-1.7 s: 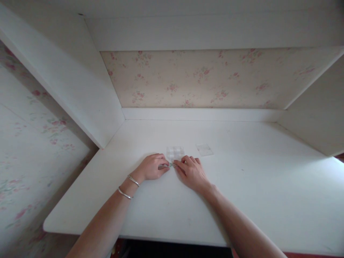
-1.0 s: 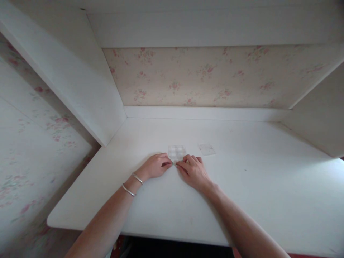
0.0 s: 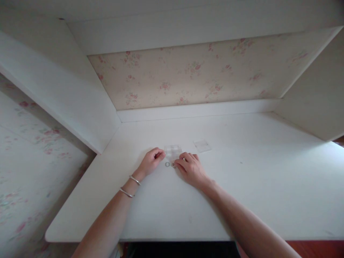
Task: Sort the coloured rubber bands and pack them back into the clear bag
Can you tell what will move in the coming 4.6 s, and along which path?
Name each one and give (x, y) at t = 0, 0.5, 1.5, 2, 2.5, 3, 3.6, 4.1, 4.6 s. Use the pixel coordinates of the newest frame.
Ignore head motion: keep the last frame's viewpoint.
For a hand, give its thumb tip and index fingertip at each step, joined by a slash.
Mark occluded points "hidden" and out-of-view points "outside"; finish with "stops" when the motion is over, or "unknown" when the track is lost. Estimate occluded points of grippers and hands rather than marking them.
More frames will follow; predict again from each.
left hand: (165, 154)/(165, 157) (168, 148)/(169, 149) (166, 166)/(167, 166) (166, 164)/(167, 166) (164, 159)/(165, 161) (166, 149)/(166, 150) (165, 147)/(167, 149) (165, 163)/(166, 165) (165, 166)/(166, 168)
right hand: (178, 164)/(175, 165) (181, 159)/(178, 158) (183, 147)/(180, 148) (180, 146)/(178, 146) (176, 162)/(174, 161) (175, 165)/(173, 167) (174, 165)/(173, 167) (177, 158)/(176, 158) (181, 151)/(180, 150)

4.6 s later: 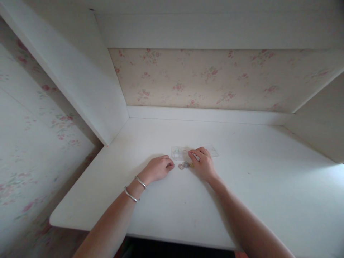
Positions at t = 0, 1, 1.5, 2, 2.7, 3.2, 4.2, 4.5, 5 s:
green rubber band: (176, 162) (176, 159) (179, 149) stops
left hand: (173, 166)/(173, 168) (176, 158)/(175, 159) (178, 149)/(178, 151) (178, 160)/(179, 159) (175, 159)/(177, 159) (182, 169)/(183, 168) (181, 161)/(182, 162) (186, 151)/(186, 152) (179, 155)/(180, 156)
right hand: (191, 153)/(189, 153) (186, 165)/(184, 167) (186, 167)/(184, 169) (191, 156)/(187, 156) (189, 150)/(186, 149) (196, 150)/(193, 150) (196, 152)/(192, 152) (192, 158)/(189, 159) (185, 168)/(183, 170)

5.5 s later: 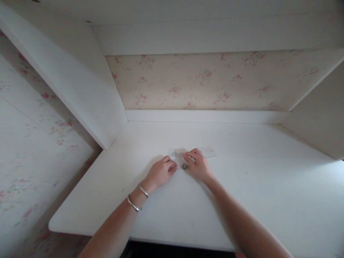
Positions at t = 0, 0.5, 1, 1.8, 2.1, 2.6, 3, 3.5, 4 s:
pink rubber band: (178, 167) (180, 159) (181, 152) stops
blue rubber band: (184, 166) (184, 166) (184, 166) (185, 167) (185, 166) (184, 167) (176, 159) stops
left hand: (176, 167)/(177, 167) (177, 170)/(177, 172) (181, 153)/(181, 155) (184, 168)/(185, 167) (184, 170)/(185, 169) (182, 168)/(183, 170) (176, 159)/(176, 160) (172, 157)/(173, 158) (173, 157)/(174, 158)
right hand: (185, 156)/(183, 156) (190, 150)/(188, 150) (194, 151)/(191, 153) (192, 153)/(189, 155) (191, 154)/(187, 156) (190, 155)/(187, 156) (186, 164)/(184, 165) (184, 171)/(183, 174) (184, 169)/(183, 173)

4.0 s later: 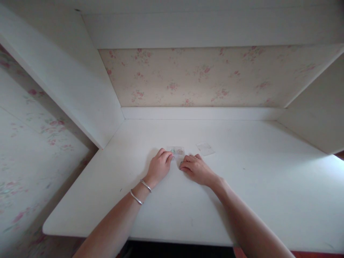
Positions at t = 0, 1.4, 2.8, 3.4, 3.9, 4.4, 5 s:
left hand: (172, 156)/(173, 157) (179, 168)/(179, 170) (172, 156)/(173, 157) (177, 163)/(178, 164) (182, 169)/(182, 169) stops
right hand: (183, 168)/(182, 171) (182, 157)/(180, 158) (185, 165)/(182, 168) (183, 159)/(180, 159) (181, 153)/(179, 153) (187, 154)/(185, 154) (189, 154)/(186, 155)

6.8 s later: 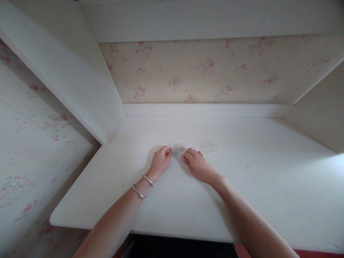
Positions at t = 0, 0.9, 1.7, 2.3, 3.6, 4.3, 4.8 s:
left hand: (173, 149)/(174, 150) (187, 162)/(189, 162) (188, 162)/(190, 162) (184, 155)/(185, 155) (190, 165)/(192, 163) (189, 164)/(190, 165) (188, 164)/(187, 165)
right hand: (185, 159)/(183, 161) (199, 146)/(196, 146) (195, 151)/(191, 152) (191, 165)/(188, 167) (194, 149)/(191, 150) (193, 151)/(190, 152) (195, 161)/(192, 162)

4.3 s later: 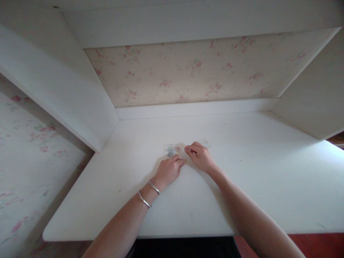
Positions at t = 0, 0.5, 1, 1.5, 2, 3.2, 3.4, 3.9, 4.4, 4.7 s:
clear plastic compartment box: (173, 150) (173, 150) (173, 150) (173, 150) (173, 150) (173, 150) (172, 151) (174, 155) (176, 158) (177, 159)
clear plastic lid: (204, 143) (204, 143) (204, 143) (204, 143) (204, 143) (204, 143) (198, 144) (190, 145) (183, 151) (179, 155)
yellow rubber band: (184, 162) (184, 162) (184, 162) (184, 162) (184, 164) (177, 153) (177, 153) hidden hidden hidden
left hand: (184, 164)/(185, 164) (183, 164)/(183, 165) (180, 156)/(180, 155) (182, 161)/(182, 161) (184, 167)/(183, 170) (172, 151)/(173, 151) (166, 149)/(166, 147) (172, 155)/(171, 149) (178, 164)/(174, 146) (180, 166)/(176, 148)
right hand: (187, 150)/(184, 151) (190, 160)/(187, 161) (188, 162)/(185, 165) (190, 163)/(187, 167) (185, 152)/(183, 154) (195, 147)/(201, 138) (197, 146)/(200, 138) (202, 139)/(196, 138) (193, 142)/(190, 145) (189, 145)/(186, 148)

